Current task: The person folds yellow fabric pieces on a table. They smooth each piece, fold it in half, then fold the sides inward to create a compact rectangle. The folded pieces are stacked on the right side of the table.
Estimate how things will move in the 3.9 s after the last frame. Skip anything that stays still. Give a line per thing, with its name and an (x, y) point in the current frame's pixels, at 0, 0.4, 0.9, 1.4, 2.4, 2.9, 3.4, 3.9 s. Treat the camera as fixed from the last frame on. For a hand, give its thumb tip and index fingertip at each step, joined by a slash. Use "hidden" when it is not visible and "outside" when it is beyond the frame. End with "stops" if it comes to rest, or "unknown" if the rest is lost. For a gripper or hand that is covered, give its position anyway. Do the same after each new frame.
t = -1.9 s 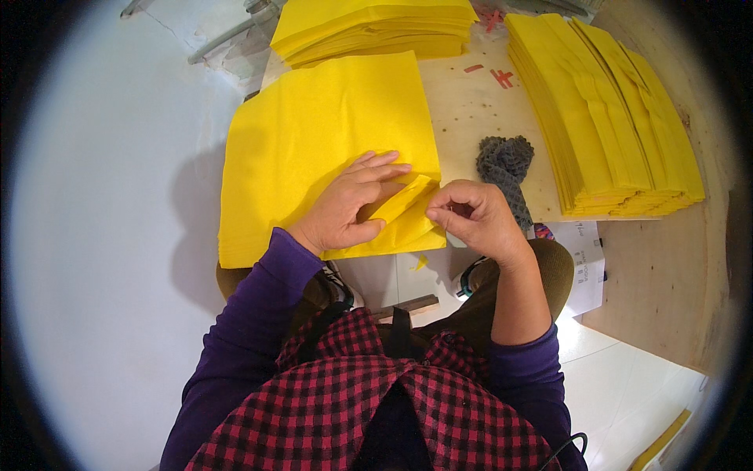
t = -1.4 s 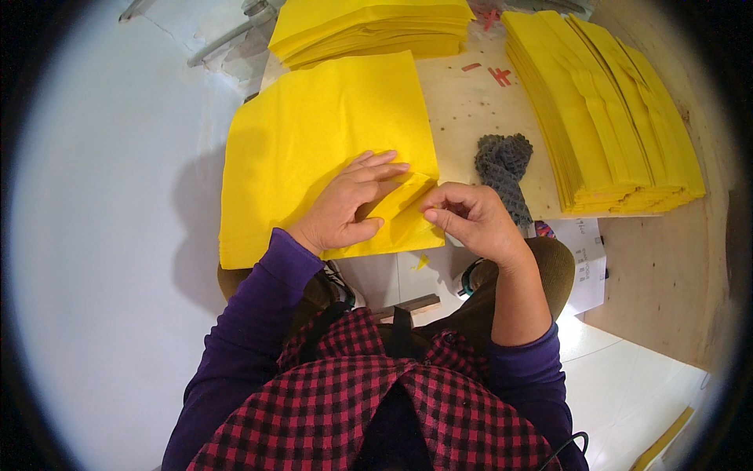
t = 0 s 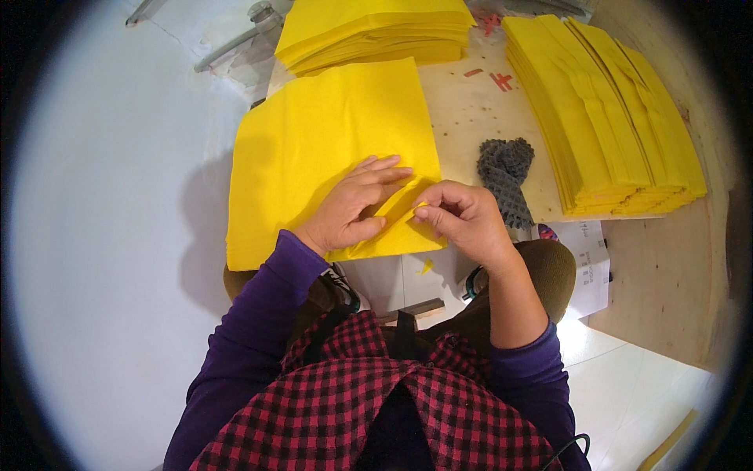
left hand: (386, 223)/(403, 190) (389, 226)/(406, 184) (387, 212)/(406, 175) (384, 209)/(406, 177) (384, 207)/(407, 180) (386, 212)/(406, 182) (389, 216)/(403, 190) (388, 231)/(405, 185)
right hand: (418, 214)/(417, 210) (406, 190)/(409, 189) (435, 173)/(435, 172) (500, 187)/(508, 183) (439, 230)/(440, 219) (437, 215)/(440, 214) (431, 210)/(436, 208) (417, 190)/(422, 182)

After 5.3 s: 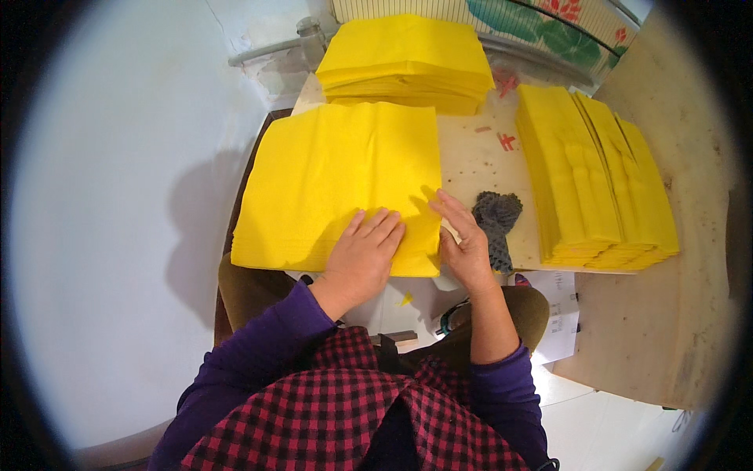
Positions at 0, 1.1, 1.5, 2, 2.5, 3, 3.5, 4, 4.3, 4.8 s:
thin stack of yellow fabric sheets: (345, 186) (337, 188) (336, 190) (338, 189) (331, 193) (332, 190) (334, 189) (339, 188) stops
left hand: (386, 262)/(402, 224) (398, 254)/(411, 220) (290, 243)/(302, 218) (264, 231)/(273, 223) (244, 207)/(254, 202) (247, 201)/(256, 201) (249, 187)/(256, 193) (255, 183)/(262, 186) (257, 189)/(264, 185) (258, 191)/(264, 185)
right hand: (441, 232)/(436, 202) (431, 238)/(424, 219) (435, 228)/(429, 222) (439, 226)/(436, 216) (441, 218)/(440, 213) (449, 196)/(446, 196) (451, 180)/(446, 179) (445, 178)/(445, 182) (446, 176)/(443, 177) (500, 214)/(507, 207)

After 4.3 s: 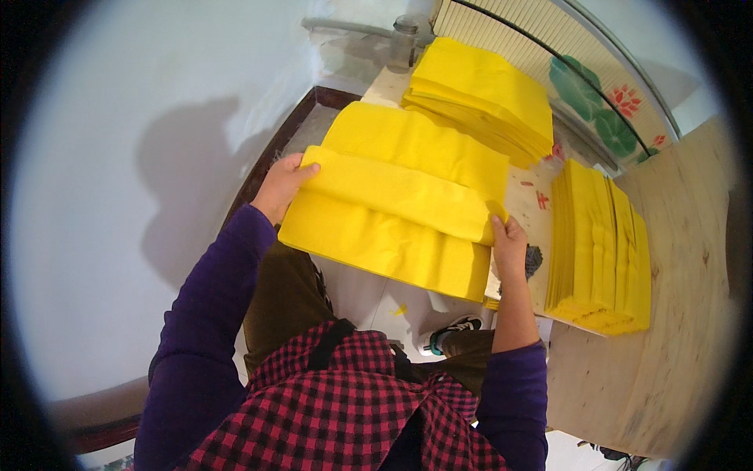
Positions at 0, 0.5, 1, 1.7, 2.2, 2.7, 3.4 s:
left hand: (316, 164)/(322, 163) (315, 167)/(321, 163) (316, 165)/(321, 163) (312, 161)/(319, 162) (300, 152)/(314, 156) (298, 148)/(319, 157) (307, 169)/(317, 163)
right hand: (494, 216)/(488, 215) (520, 259)/(526, 255) (517, 262)/(521, 263) (477, 235)/(484, 219) (476, 249)/(475, 239) (481, 297)/(490, 277) (497, 252)/(508, 234)

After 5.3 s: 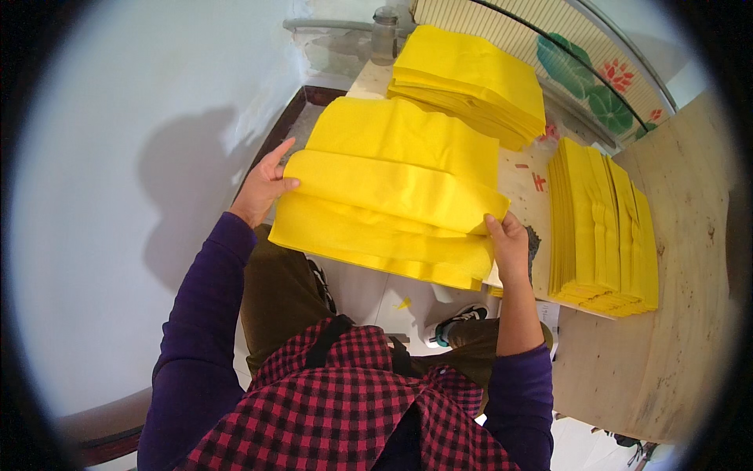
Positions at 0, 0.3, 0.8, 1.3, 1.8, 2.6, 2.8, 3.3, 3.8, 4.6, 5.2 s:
left hand: (299, 183)/(295, 144) (302, 178)/(301, 141) (304, 178)/(299, 146) (303, 179)/(294, 148) (306, 181)/(296, 149) (298, 179)/(290, 147) (324, 168)/(326, 131) (383, 188)/(372, 156) (320, 165)/(308, 135) (320, 172)/(311, 146) (293, 192)/(306, 191)
right hand: (488, 216)/(483, 214) (487, 212)/(487, 212) (483, 214)/(489, 209) (480, 222)/(495, 208) (493, 187)/(508, 172) (441, 203)/(472, 179) (442, 203)/(472, 180) (441, 204)/(472, 181) (441, 199)/(471, 174) (461, 218)/(486, 196) (489, 248)/(473, 241)

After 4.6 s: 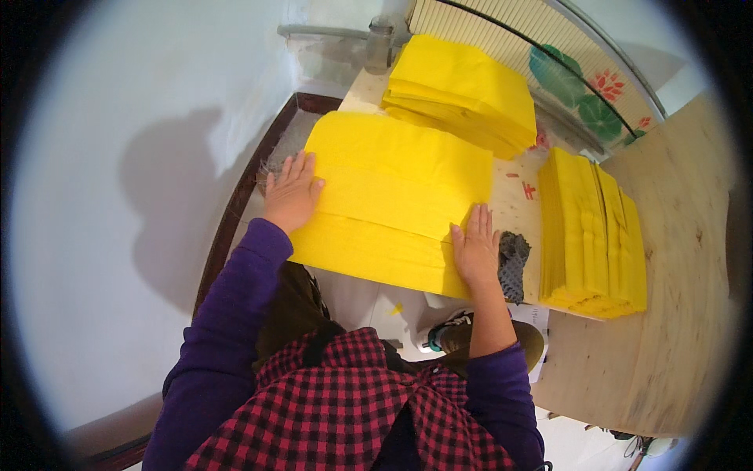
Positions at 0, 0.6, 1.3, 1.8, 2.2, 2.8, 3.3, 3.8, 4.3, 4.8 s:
left hand: (316, 182)/(306, 156) (291, 204)/(302, 202) (279, 184)/(291, 184) (299, 158)/(303, 159) (321, 129)/(321, 130) (321, 129)/(325, 126) (313, 130)/(316, 126) (315, 131)/(318, 125) (309, 137)/(315, 130) (312, 133)/(322, 132)
right hand: (454, 227)/(478, 206) (482, 257)/(466, 250) (484, 233)/(477, 239) (491, 216)/(483, 219) (485, 182)/(483, 184) (478, 181)/(480, 179) (484, 183)/(488, 181) (487, 181)/(487, 172) (487, 179)/(481, 178) (482, 181)/(477, 178)

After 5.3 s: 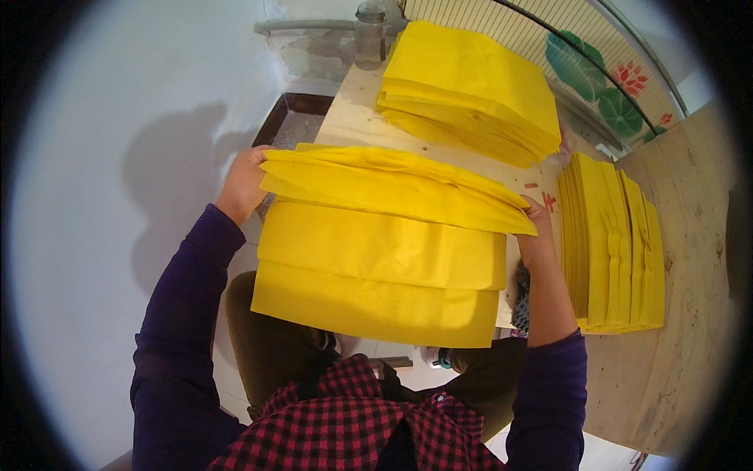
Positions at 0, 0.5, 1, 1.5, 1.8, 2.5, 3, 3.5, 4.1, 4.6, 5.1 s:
left hand: (287, 166)/(289, 165) (293, 166)/(300, 159) (293, 168)/(296, 155) (339, 218)/(329, 154) (421, 216)/(444, 145) (391, 166)/(393, 151) (392, 156)/(396, 142) (400, 163)/(401, 139) (404, 171)/(405, 142) (403, 164)/(407, 158) (399, 182)/(399, 180)
right hand: (502, 206)/(500, 196) (508, 198)/(505, 191) (509, 199)/(505, 193) (504, 197)/(498, 193) (502, 196)/(495, 192) (499, 193)/(492, 193) (500, 192)/(494, 192) (500, 195)/(495, 193) (424, 245)/(431, 200) (386, 244)/(387, 198) (419, 245)/(419, 206)

